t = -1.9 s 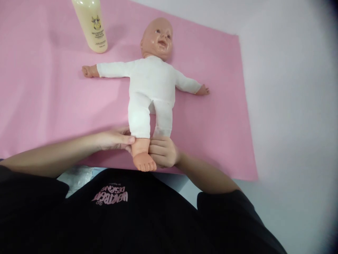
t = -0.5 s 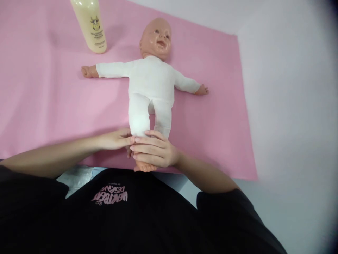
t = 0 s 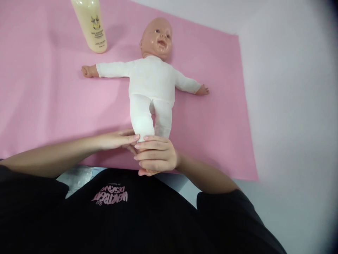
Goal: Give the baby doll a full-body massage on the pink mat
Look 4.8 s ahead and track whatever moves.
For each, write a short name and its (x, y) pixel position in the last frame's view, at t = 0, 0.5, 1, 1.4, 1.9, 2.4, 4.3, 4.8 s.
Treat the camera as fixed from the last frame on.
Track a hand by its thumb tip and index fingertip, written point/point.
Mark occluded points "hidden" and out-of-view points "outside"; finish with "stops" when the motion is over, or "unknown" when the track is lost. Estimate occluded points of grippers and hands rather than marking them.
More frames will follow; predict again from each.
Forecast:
left hand: (144, 137)/(151, 142) (140, 146)/(150, 140) (140, 145)/(150, 143) (138, 159)/(152, 147) (139, 157)/(143, 151) (139, 154)/(141, 153) unknown
right hand: (136, 174)/(141, 166) (134, 170)/(138, 162) (138, 178)/(137, 163) (142, 178)/(138, 158) (136, 168)/(136, 156) (138, 163)/(139, 138) (136, 167)/(134, 150) (135, 165)/(135, 155)

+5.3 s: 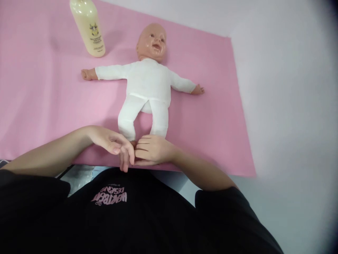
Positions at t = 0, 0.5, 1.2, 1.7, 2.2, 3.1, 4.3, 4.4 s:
left hand: (121, 154)/(134, 169) (124, 125)/(143, 139) (126, 129)/(141, 143) (121, 119)/(142, 133) (127, 122)/(151, 131) (127, 125)/(150, 131) (123, 122)/(149, 128) (124, 124)/(150, 128)
right hand: (132, 164)/(137, 156) (140, 146)/(148, 143) (158, 132)/(150, 133) (138, 151)/(138, 141) (139, 152)/(144, 144) (144, 160)/(132, 151) (154, 140)/(138, 130) (154, 137)/(140, 130)

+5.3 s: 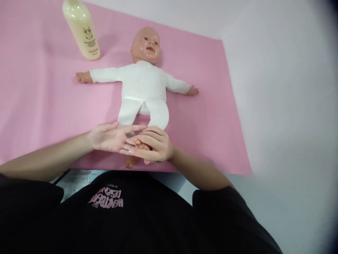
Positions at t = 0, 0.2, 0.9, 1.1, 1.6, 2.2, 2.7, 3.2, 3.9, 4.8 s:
right hand: (136, 165)/(130, 150) (135, 161)/(129, 149) (138, 155)/(135, 145) (145, 162)/(135, 149) (150, 161)/(138, 149) (137, 154)/(138, 140) (138, 152)/(137, 132) (139, 136)/(134, 124) (140, 140)/(141, 142) (143, 154)/(141, 158)

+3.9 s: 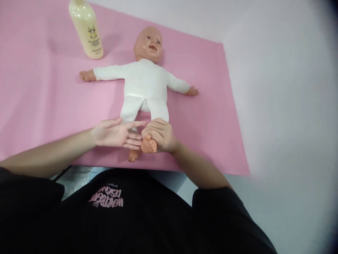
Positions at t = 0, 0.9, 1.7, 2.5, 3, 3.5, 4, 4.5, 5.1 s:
left hand: (124, 118)/(149, 125) (125, 121)/(149, 128) (123, 117)/(149, 126) (125, 118)/(147, 129) (124, 119)/(146, 134) (124, 118)/(146, 130) (124, 123)/(149, 132) stops
right hand: (142, 138)/(143, 140) (144, 151)/(143, 155) (137, 150)/(137, 141) (142, 138)/(144, 135) (142, 160)/(142, 147) (141, 154)/(146, 155) (154, 163)/(146, 153) (142, 152)/(143, 151) (150, 158)/(140, 151)

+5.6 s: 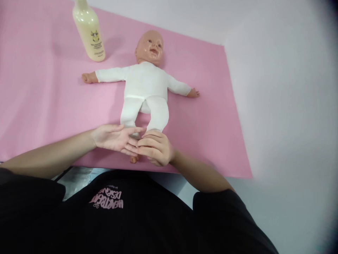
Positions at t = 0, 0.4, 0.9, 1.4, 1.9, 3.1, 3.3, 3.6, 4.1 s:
left hand: (124, 124)/(149, 133) (122, 134)/(151, 141) (125, 136)/(150, 146) (124, 134)/(147, 147) (124, 134)/(149, 145) (125, 132)/(149, 147) (126, 132)/(150, 146) (126, 131)/(150, 144) (125, 130)/(144, 150)
right hand: (143, 159)/(134, 153) (138, 160)/(133, 157) (133, 159)/(137, 159) (131, 160)/(136, 159) (130, 157)/(136, 160) (130, 150)/(136, 159) (129, 148)/(136, 157) (128, 145)/(140, 155) (134, 135)/(140, 144)

